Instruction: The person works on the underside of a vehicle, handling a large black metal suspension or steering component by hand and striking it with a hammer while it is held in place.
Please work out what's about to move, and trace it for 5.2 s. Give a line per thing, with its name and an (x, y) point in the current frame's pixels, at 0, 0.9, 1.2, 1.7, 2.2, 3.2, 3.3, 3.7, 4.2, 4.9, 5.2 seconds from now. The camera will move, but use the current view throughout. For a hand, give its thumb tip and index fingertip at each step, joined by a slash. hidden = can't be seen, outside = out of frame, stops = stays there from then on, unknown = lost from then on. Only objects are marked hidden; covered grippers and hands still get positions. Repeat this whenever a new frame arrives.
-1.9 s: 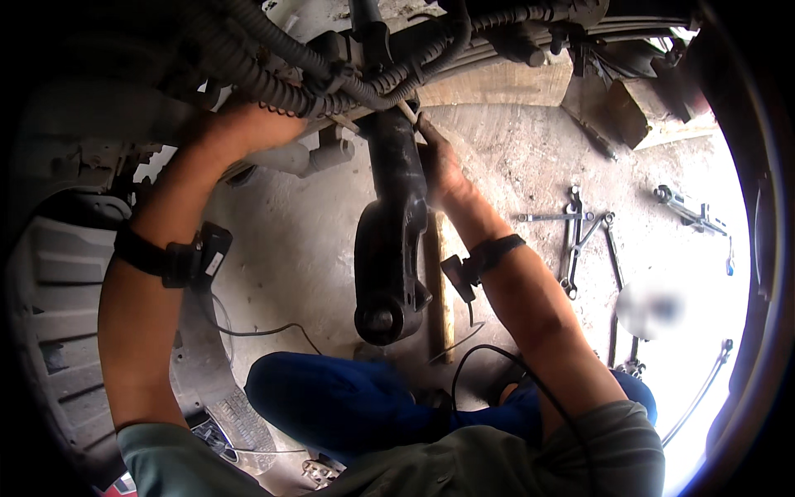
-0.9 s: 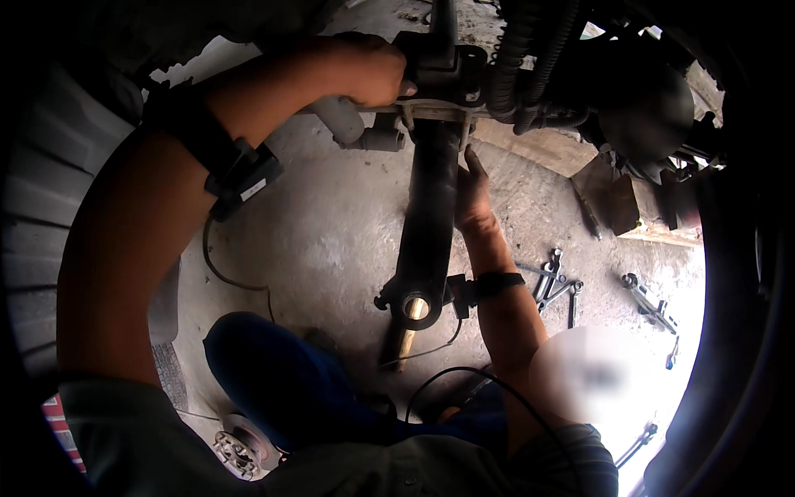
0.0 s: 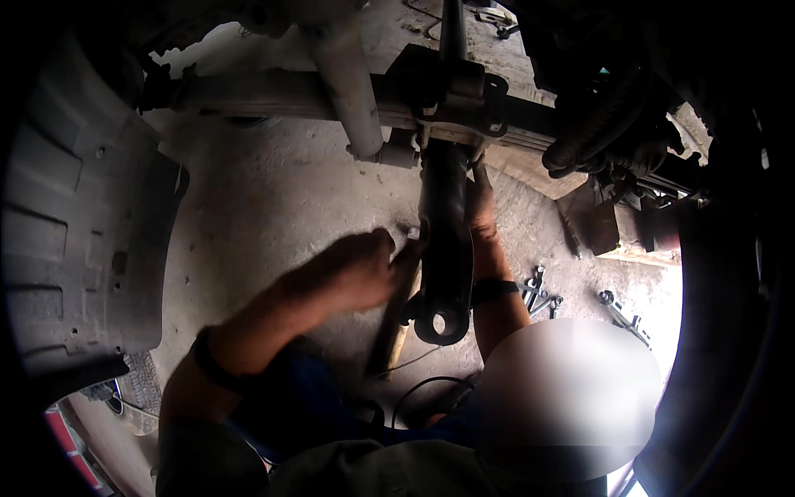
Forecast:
left hand: (404, 264)/(393, 251) (475, 289)/(473, 302) (472, 293)/(469, 309) (469, 294)/(459, 312) (476, 292)/(470, 302) (480, 299)/(463, 301) (478, 305)/(461, 302) (479, 302)/(451, 305) (479, 305)/(454, 306) (482, 314)/(458, 312) (476, 306)/(457, 320)
right hand: (483, 157)/(436, 157) (492, 204)/(454, 201) (500, 226)/(462, 223) (498, 219)/(460, 217) (509, 157)/(519, 151) (482, 136)/(496, 96) (478, 142)/(498, 95) (480, 144)/(507, 94) (515, 197)/(518, 179) (498, 212)/(501, 211) (486, 215)/(488, 213)

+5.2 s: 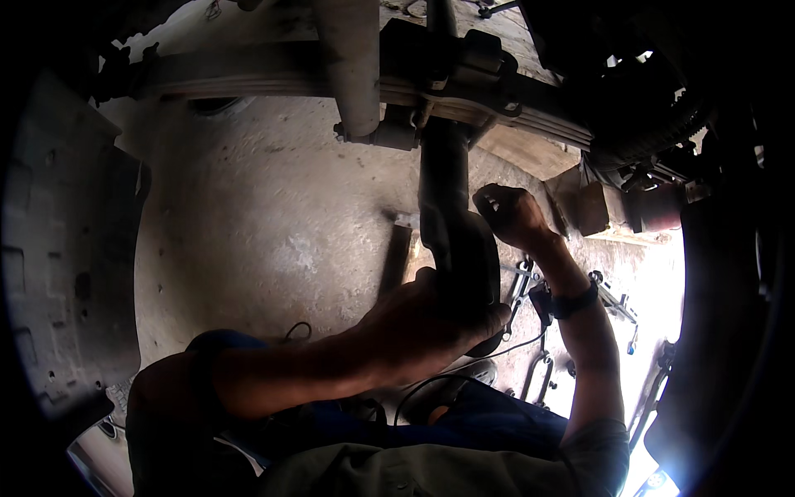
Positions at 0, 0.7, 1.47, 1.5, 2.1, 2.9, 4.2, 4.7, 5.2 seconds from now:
left hand: (498, 307)/(474, 322) (505, 337)/(492, 322) (516, 333)/(493, 299) (515, 331)/(488, 298) (510, 338)/(473, 292) (323, 148)/(325, 148) (386, 42)/(406, 49) (376, 36)/(404, 45) (374, 32)/(407, 39)
right hand: (481, 199)/(481, 196) (497, 239)/(464, 236) (487, 238)/(443, 245) (483, 239)/(440, 247) (478, 259)/(446, 253) (475, 108)/(491, 53) (482, 128)/(500, 74) (484, 125)/(502, 72) (482, 123)/(503, 67)

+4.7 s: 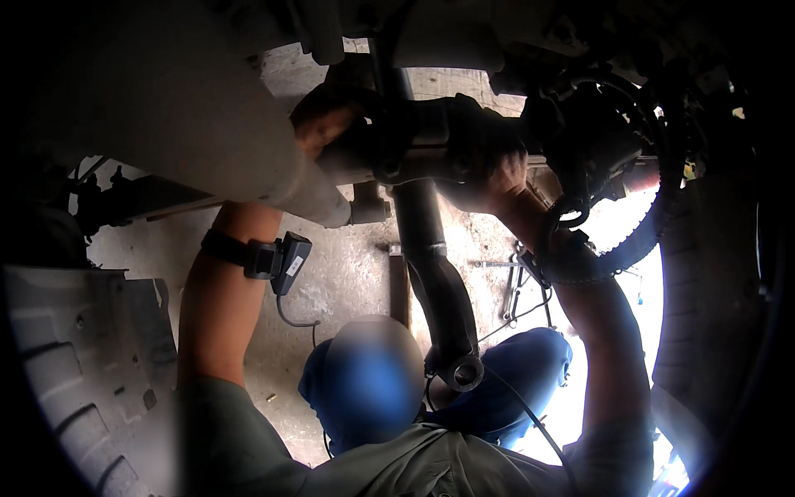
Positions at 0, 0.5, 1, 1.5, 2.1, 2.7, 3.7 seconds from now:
left hand: (322, 109)/(352, 101) (319, 108)/(353, 96) (371, 103)/(382, 105) (378, 104)/(381, 107) (375, 102)/(376, 99) (369, 102)/(380, 100) (369, 114)/(389, 102)

